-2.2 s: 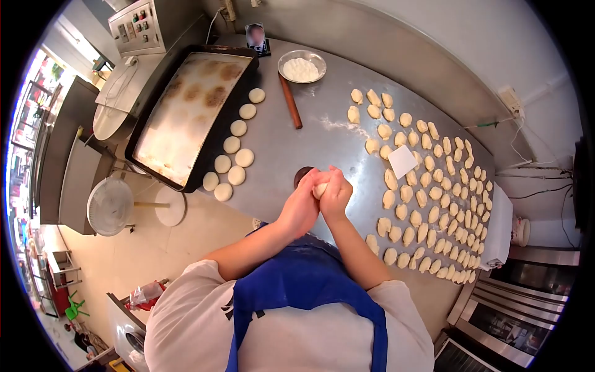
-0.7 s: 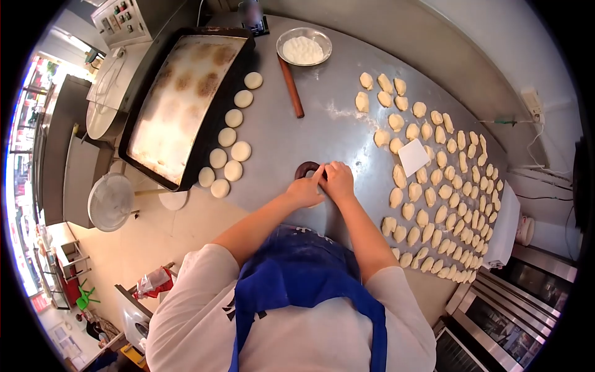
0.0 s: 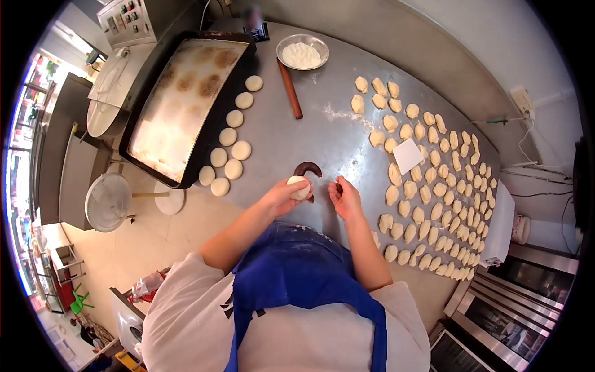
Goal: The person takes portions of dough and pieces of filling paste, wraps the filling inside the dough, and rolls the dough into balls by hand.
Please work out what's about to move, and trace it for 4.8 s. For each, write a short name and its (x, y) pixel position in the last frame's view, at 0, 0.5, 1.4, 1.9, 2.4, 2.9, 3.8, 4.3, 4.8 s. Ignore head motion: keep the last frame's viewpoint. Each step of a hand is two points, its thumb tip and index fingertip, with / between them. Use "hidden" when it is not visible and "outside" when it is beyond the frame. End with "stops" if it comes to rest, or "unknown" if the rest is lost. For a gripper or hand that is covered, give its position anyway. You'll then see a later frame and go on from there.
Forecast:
pale dough portion: (297, 187) (306, 190) (324, 194) (315, 170) (307, 188) hidden hidden (276, 189) hidden
small dark brown paste piece: (338, 188) (346, 182) (322, 196) (316, 170) hidden hidden hidden hidden hidden
left hand: (305, 180)/(308, 180) (305, 179)/(314, 180) (327, 197)/(335, 183) (317, 174)/(322, 160) (297, 170)/(323, 173) (306, 174)/(318, 172) (287, 163)/(310, 166) (265, 177)/(289, 175) (293, 187)/(286, 160)
right hand: (346, 173)/(339, 181) (355, 170)/(340, 175) (330, 190)/(318, 177) (332, 170)/(317, 166) (306, 187)/(305, 189) (310, 173)/(300, 163) (291, 176)/(293, 162) (270, 188)/(276, 163) (316, 186)/(321, 171)

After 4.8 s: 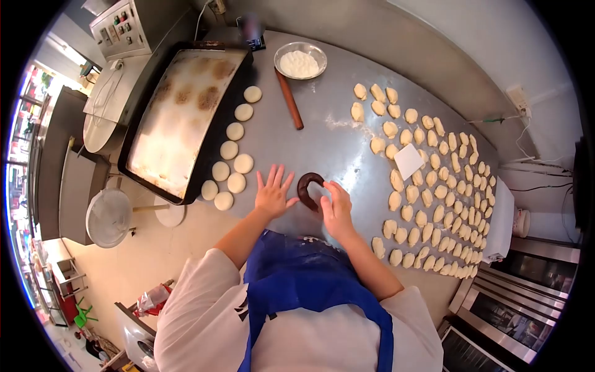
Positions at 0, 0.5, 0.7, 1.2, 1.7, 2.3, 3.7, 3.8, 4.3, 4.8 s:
pale dough portion: hidden hidden hidden (270, 203) (253, 141) stops
pale dough portion: (357, 112) (357, 112) (357, 112) (357, 112) (357, 112) (354, 117) (323, 207) hidden hidden hidden
right hand: (322, 198)/(326, 183) (322, 199)/(326, 185) (321, 199)/(325, 185) (313, 193)/(319, 180) (353, 144)/(359, 137) (352, 120)/(356, 113) (323, 205)/(321, 204) (320, 205)/(320, 207) (315, 201)/(305, 188) (308, 189)/(304, 198)

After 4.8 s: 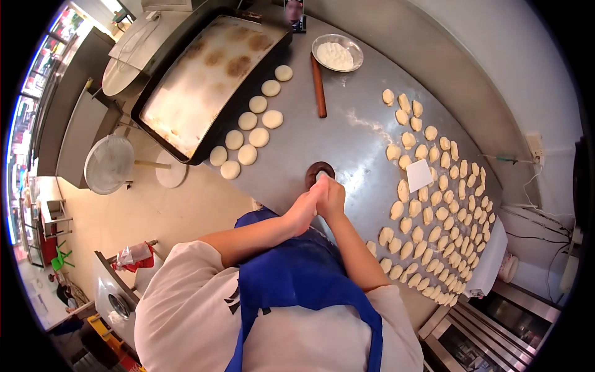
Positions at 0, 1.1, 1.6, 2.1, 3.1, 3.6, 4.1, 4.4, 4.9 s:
pale dough portion: hidden hidden (321, 195) (325, 197) (332, 178) (297, 199) (296, 187) (325, 191) (342, 177)
small dark brown paste piece: hidden hidden (355, 188) (366, 192) (338, 184) (302, 198) (296, 186) (323, 193) (341, 179)
left hand: (321, 182)/(328, 185) (321, 198)/(330, 170) (325, 190)/(332, 190) (330, 189)/(338, 192) (335, 177)/(342, 175) (300, 194)/(304, 190) (295, 179)/(305, 177) (327, 193)/(334, 183) (340, 180)/(346, 171)
right hand: (320, 176)/(313, 184) (338, 176)/(339, 183) (365, 175)/(357, 183) (376, 182)/(364, 186) (342, 193)/(349, 184) (309, 199)/(309, 198) (320, 183)/(326, 165) (326, 189)/(319, 177) (350, 179)/(341, 172)

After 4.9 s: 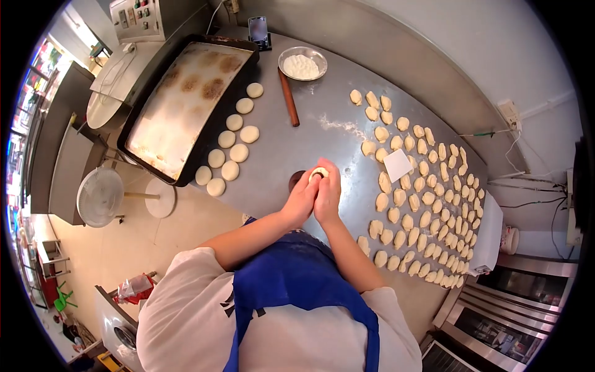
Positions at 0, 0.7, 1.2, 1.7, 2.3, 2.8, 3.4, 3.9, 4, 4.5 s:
pale dough portion: (319, 174) (314, 174) (311, 175) (302, 180) hidden hidden hidden (256, 191) (258, 177) (261, 117)
pale dough portion: (376, 228) (376, 228) (376, 228) (376, 228) (376, 228) (376, 228) (375, 226) (375, 224) (374, 224) (370, 213)
left hand: (317, 177)/(322, 169) (307, 172)/(305, 163) (305, 165)/(319, 168) (292, 165)/(311, 169) (275, 179)/(295, 182) (281, 187)/(275, 163) (276, 181)/(268, 157) (257, 197)/(249, 191) (260, 176)/(256, 172) (265, 130)/(259, 123)
right hand: (326, 174)/(317, 169) (322, 169)/(312, 181) (318, 172)/(309, 163) (293, 179)/(294, 168) (285, 186)/(283, 172) (323, 188)/(328, 175) (358, 212)/(372, 199) (369, 229)/(379, 217) (369, 228)/(379, 218) (361, 213)/(373, 207)

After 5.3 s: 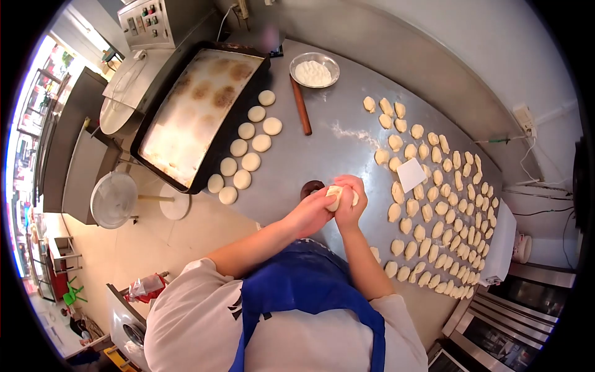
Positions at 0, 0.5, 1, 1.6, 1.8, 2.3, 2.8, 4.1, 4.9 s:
pale dough portion: (337, 196) (325, 195) (312, 194) (309, 217) (300, 213) (306, 210) (313, 207) (309, 201) (295, 205)
small dark brown paste piece: hidden hidden hidden hidden hidden hidden (348, 197) (350, 193) (297, 202)
left hand: (333, 192)/(343, 187) (310, 183)/(331, 185) (321, 187)/(331, 183) (311, 196)/(321, 198) (308, 212)/(310, 209) (316, 214)/(315, 182) (321, 208)/(318, 196) (311, 192)/(318, 195) (297, 198)/(301, 197)
right hand: (341, 189)/(336, 182) (319, 191)/(315, 192) (324, 186)/(318, 170) (309, 192)/(307, 204) (321, 190)/(321, 187) (319, 188)/(323, 186) (349, 185)/(346, 197) (359, 179)/(349, 188) (312, 199)/(312, 198)

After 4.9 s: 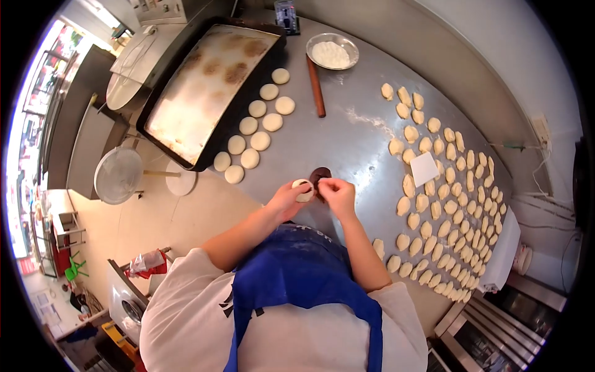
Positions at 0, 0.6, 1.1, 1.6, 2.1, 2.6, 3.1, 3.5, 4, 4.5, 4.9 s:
pale dough portion: (303, 190) (308, 182) (312, 186) (322, 182) (327, 184) (334, 184) (340, 184) (330, 176) hidden hidden hidden
left hand: (306, 182)/(310, 181) (302, 171)/(314, 173) (310, 174)/(321, 182) (328, 178)/(338, 179) (334, 188)/(342, 174) (323, 171)/(336, 167) (329, 166)/(345, 161) (320, 159)/(339, 161) (316, 159)/(328, 162) (290, 164)/(312, 169) (284, 197)/(279, 174)
right hand: (321, 185)/(321, 183) (312, 191)/(317, 176) (366, 179)/(358, 191) (328, 190)/(331, 173) (334, 183)/(327, 175) (330, 173)/(321, 165) (361, 164)/(342, 175) (339, 168)/(328, 154) (314, 170)/(314, 155) (300, 173)/(295, 163) (322, 176)/(329, 156)

